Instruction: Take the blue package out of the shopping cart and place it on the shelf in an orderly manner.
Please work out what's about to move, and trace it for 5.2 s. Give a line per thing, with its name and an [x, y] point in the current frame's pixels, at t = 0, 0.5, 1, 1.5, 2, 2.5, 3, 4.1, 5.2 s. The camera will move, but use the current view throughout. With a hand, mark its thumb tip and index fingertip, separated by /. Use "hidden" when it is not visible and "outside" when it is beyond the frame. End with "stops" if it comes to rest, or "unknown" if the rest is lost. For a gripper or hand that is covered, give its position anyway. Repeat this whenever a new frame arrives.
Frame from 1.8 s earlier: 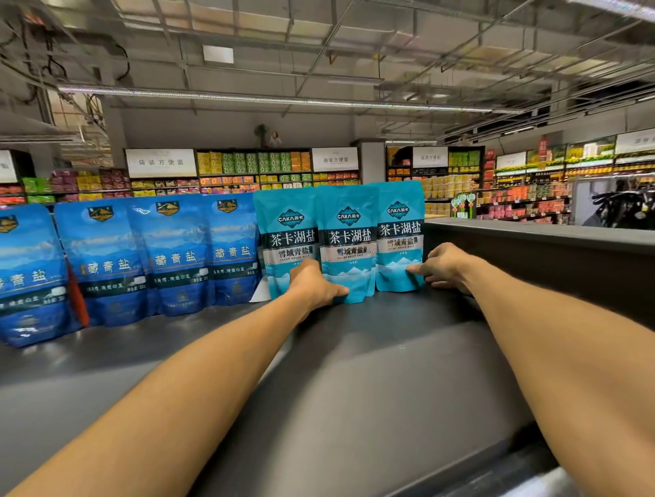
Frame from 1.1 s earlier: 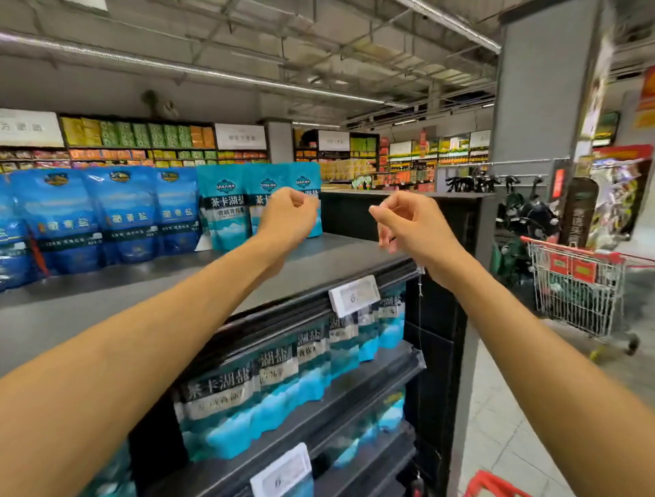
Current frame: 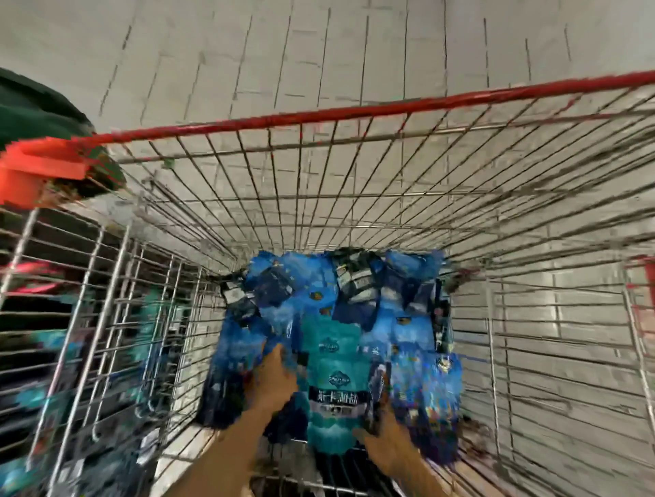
teal salt pouch: [330, 348] [328, 355] [306, 368] [103, 372] hidden hidden hidden hidden hidden
teal salt pouch: [339, 402] [344, 397] [343, 397] [284, 424] hidden hidden hidden hidden hidden
left hand: [290, 368]/[290, 362] [317, 385]/[312, 377] [313, 378]/[300, 355] [92, 366]/[107, 315] unknown
right hand: [353, 424]/[374, 404] [328, 420]/[368, 411] [346, 413]/[351, 415] [312, 366]/[329, 312] unknown

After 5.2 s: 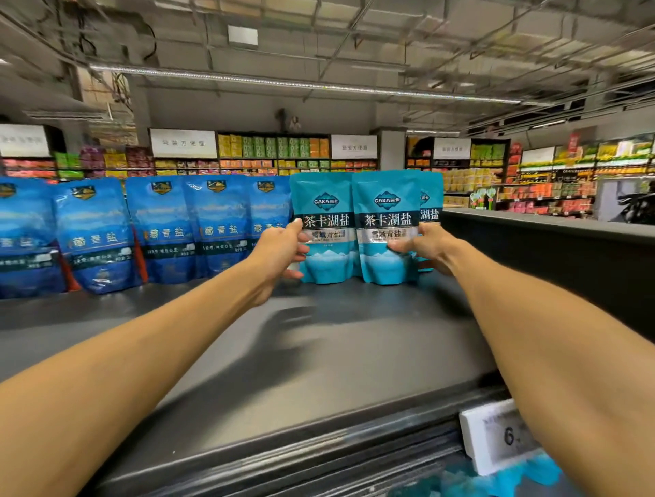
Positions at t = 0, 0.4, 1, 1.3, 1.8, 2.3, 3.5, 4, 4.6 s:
left hand: [296, 220]/[311, 239] [290, 219]/[312, 238] [349, 239]/[367, 254] outside unknown
right hand: [386, 249]/[391, 239] [392, 259]/[398, 252] [532, 291]/[527, 289] unknown

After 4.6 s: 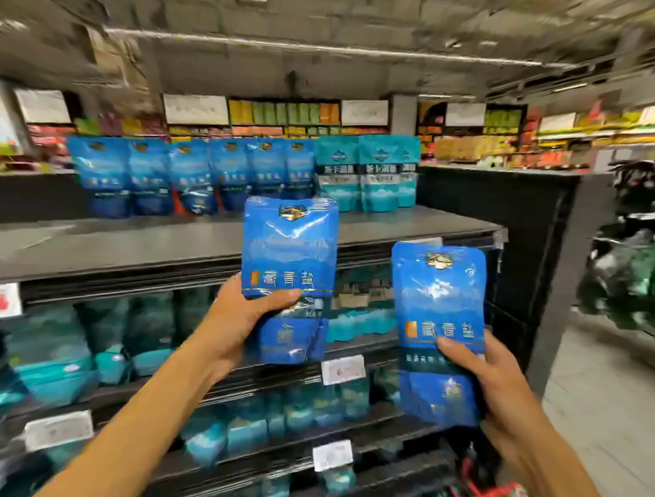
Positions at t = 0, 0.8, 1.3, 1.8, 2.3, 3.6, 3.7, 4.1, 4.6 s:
blue salt pouch: [290, 280] [48, 163] [90, 182] [95, 181] [106, 180] stops
blue salt pouch: [440, 332] [178, 173] [176, 184] [168, 185] [164, 179] stops
left hand: [297, 299]/[295, 279] [69, 178]/[70, 164] [101, 193]/[104, 185] [107, 198]/[100, 190] [92, 195]/[36, 180] outside outside outside outside
right hand: [438, 346]/[434, 322] [142, 175]/[179, 172] [145, 184]/[186, 183] [141, 191]/[165, 188] [158, 172]/[197, 178] outside outside outside outside

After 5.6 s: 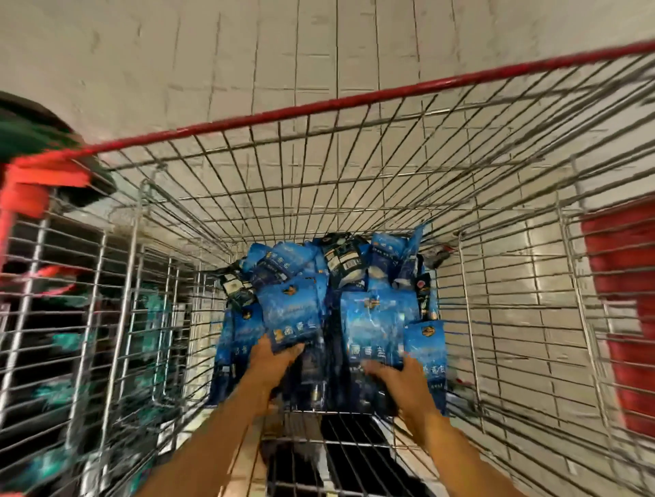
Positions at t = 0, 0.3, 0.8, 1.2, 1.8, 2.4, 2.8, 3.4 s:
blue salt pouch: [295, 333] [201, 357] hidden hidden hidden hidden hidden hidden
left hand: [302, 344]/[283, 333] [202, 374]/[210, 350] unknown
right hand: [361, 364]/[373, 353] [352, 375]/[384, 325] unknown

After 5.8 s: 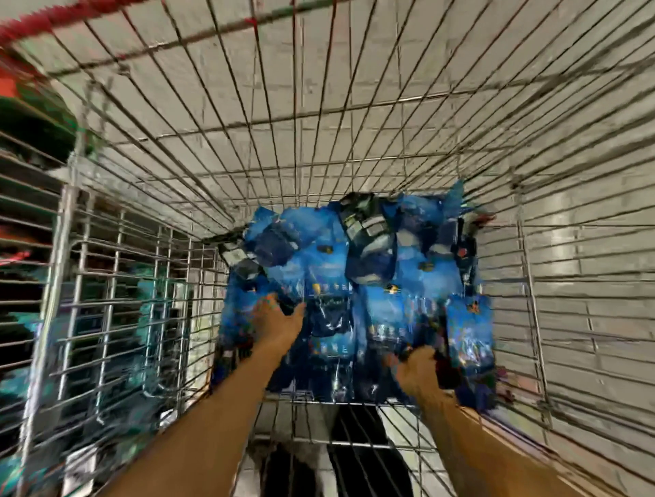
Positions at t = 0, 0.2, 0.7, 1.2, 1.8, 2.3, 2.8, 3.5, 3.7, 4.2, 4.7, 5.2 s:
blue salt pouch: [287, 287] [287, 287] [294, 292] [305, 292] [104, 380] hidden hidden hidden hidden hidden hidden hidden
blue salt pouch: [388, 328] [388, 328] [385, 326] [388, 344] [400, 351] hidden hidden hidden hidden hidden hidden hidden
left hand: [302, 303]/[280, 305] [309, 300]/[265, 293] [321, 310]/[291, 315] [330, 291]/[283, 299] [162, 356]/[159, 331] unknown
right hand: [387, 355]/[417, 358] [369, 347]/[411, 356] [365, 355]/[384, 344] [375, 374]/[384, 358] [384, 362]/[396, 347] unknown

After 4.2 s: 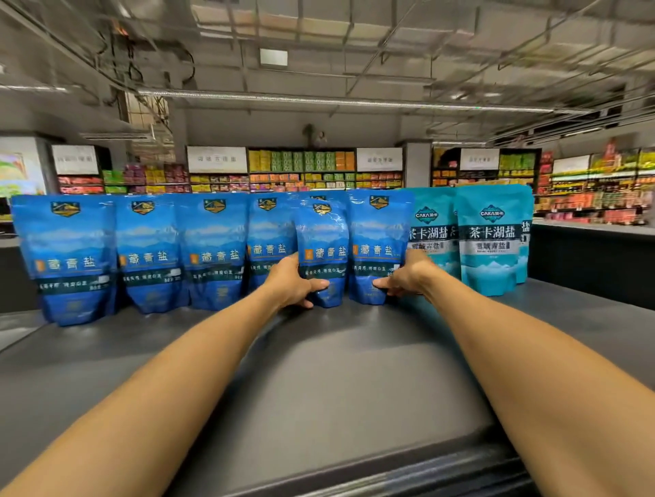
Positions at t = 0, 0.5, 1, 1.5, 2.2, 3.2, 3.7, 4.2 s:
left hand: [330, 283]/[319, 263] [322, 285]/[303, 278] [313, 278]/[300, 274] [361, 261]/[353, 287] unknown
right hand: [371, 284]/[381, 273] [365, 278]/[395, 261] [390, 275]/[389, 269] [441, 261]/[440, 278] unknown

